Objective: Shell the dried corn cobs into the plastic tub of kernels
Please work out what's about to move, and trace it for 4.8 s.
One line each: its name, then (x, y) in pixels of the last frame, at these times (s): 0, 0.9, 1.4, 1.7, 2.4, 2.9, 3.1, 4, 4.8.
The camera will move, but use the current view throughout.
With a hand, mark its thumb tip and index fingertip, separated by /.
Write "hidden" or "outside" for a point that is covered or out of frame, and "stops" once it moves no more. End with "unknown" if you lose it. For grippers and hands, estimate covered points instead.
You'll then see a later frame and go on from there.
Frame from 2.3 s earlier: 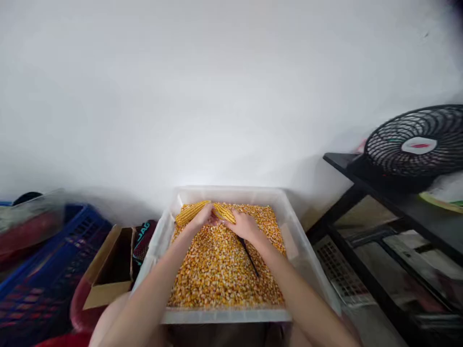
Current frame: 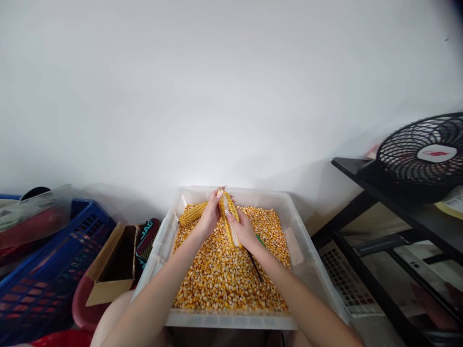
left hand: (222, 194)/(226, 188) (219, 194)/(223, 198) (225, 198)/(224, 196) (225, 199)/(223, 194) (224, 201)/(219, 196) (223, 198)/(222, 200) (223, 199)/(221, 196) (227, 200)/(222, 199) (227, 202)/(226, 197)
right hand: (228, 213)/(225, 207) (226, 220)/(229, 202) stops

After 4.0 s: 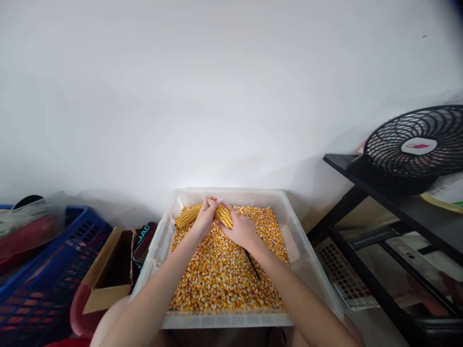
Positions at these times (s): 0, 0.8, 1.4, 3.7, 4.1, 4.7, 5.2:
partly shelled yellow corn cob: (226, 218) (228, 221) (230, 221) (213, 218) (213, 219) (215, 228) (214, 222)
left hand: (221, 201)/(216, 200) (221, 203)/(220, 197) (223, 206)/(221, 196) (201, 202)/(211, 205) (200, 199)/(209, 205) (206, 195)/(215, 203) (207, 197)/(211, 204)
right hand: (220, 224)/(227, 209) (221, 222)/(225, 205) (221, 223)/(224, 207) (213, 238)/(217, 215) (208, 243)/(210, 223) (213, 240)/(208, 234) (210, 240)/(211, 222)

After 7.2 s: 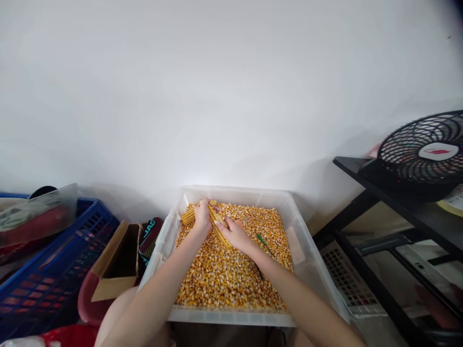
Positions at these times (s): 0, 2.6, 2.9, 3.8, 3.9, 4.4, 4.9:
partly shelled yellow corn cob: (219, 226) (231, 240) (230, 242) (218, 225) (216, 222) stops
left hand: (210, 200)/(210, 202) (229, 207)/(236, 209) (228, 207)/(234, 210) (204, 199)/(208, 201) (204, 197)/(205, 200) (208, 199)/(206, 202) (207, 200)/(206, 203)
right hand: (217, 223)/(218, 225) (229, 213)/(219, 216) (231, 212)/(220, 216) (217, 227)/(220, 229) (220, 224)/(225, 231) (217, 223)/(218, 224) (222, 221)/(218, 225)

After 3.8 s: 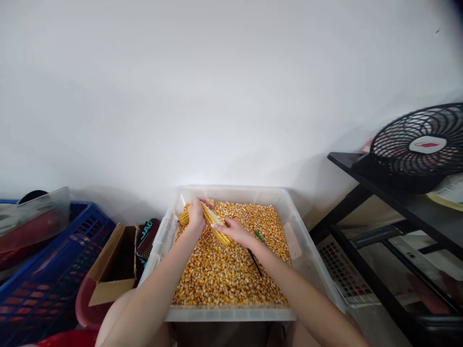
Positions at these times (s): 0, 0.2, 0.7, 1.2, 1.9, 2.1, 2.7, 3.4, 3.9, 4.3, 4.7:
partly shelled yellow corn cob: (216, 225) (214, 222) (213, 218) (213, 221) (216, 222) (217, 223) (216, 224) (215, 220) (210, 212) (217, 205) (240, 227)
left hand: (201, 199)/(204, 200) (200, 197)/(202, 199) (204, 198)/(203, 201) (203, 199)/(202, 202) (209, 200)/(209, 203) (211, 201)/(210, 204) (209, 200)/(210, 204) (205, 198)/(206, 200) (196, 193)/(197, 190) (196, 191)/(203, 192) (245, 212)/(251, 224)
right hand: (215, 226)/(218, 228) (217, 223)/(222, 230) (214, 223)/(216, 223) (219, 220)/(216, 224) (222, 216)/(219, 225) (222, 217)/(220, 227) unknown

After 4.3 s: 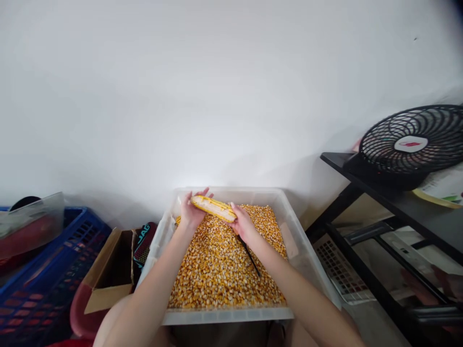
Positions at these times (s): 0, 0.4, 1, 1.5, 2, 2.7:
partly shelled yellow corn cob: (213, 207) (237, 229) (236, 229) stops
left hand: (192, 193)/(199, 194) (241, 213)/(248, 225) (238, 212)/(246, 229) (239, 213)/(245, 230) (236, 210)/(245, 226) (234, 208)/(240, 226)
right hand: (233, 204)/(231, 206) (251, 197)/(243, 202) (250, 197)/(240, 205) (249, 197)/(241, 208) (249, 196)/(240, 206) (241, 199)/(235, 202)

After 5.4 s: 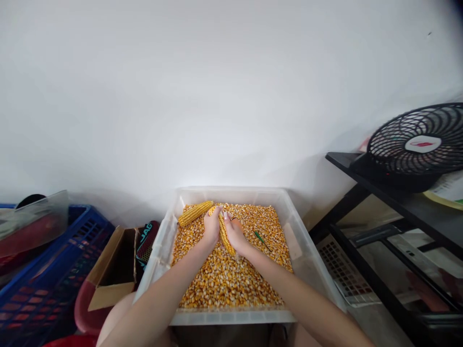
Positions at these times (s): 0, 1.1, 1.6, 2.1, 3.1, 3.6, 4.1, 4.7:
partly shelled yellow corn cob: (226, 234) (225, 229) (227, 231) (222, 226) (221, 227) (221, 225) (213, 221) (210, 218)
left hand: (222, 207)/(221, 210) (219, 203)/(224, 206) (223, 205)/(228, 208) (217, 202)/(221, 206) (214, 203)/(218, 207) (212, 201)/(216, 205) unknown

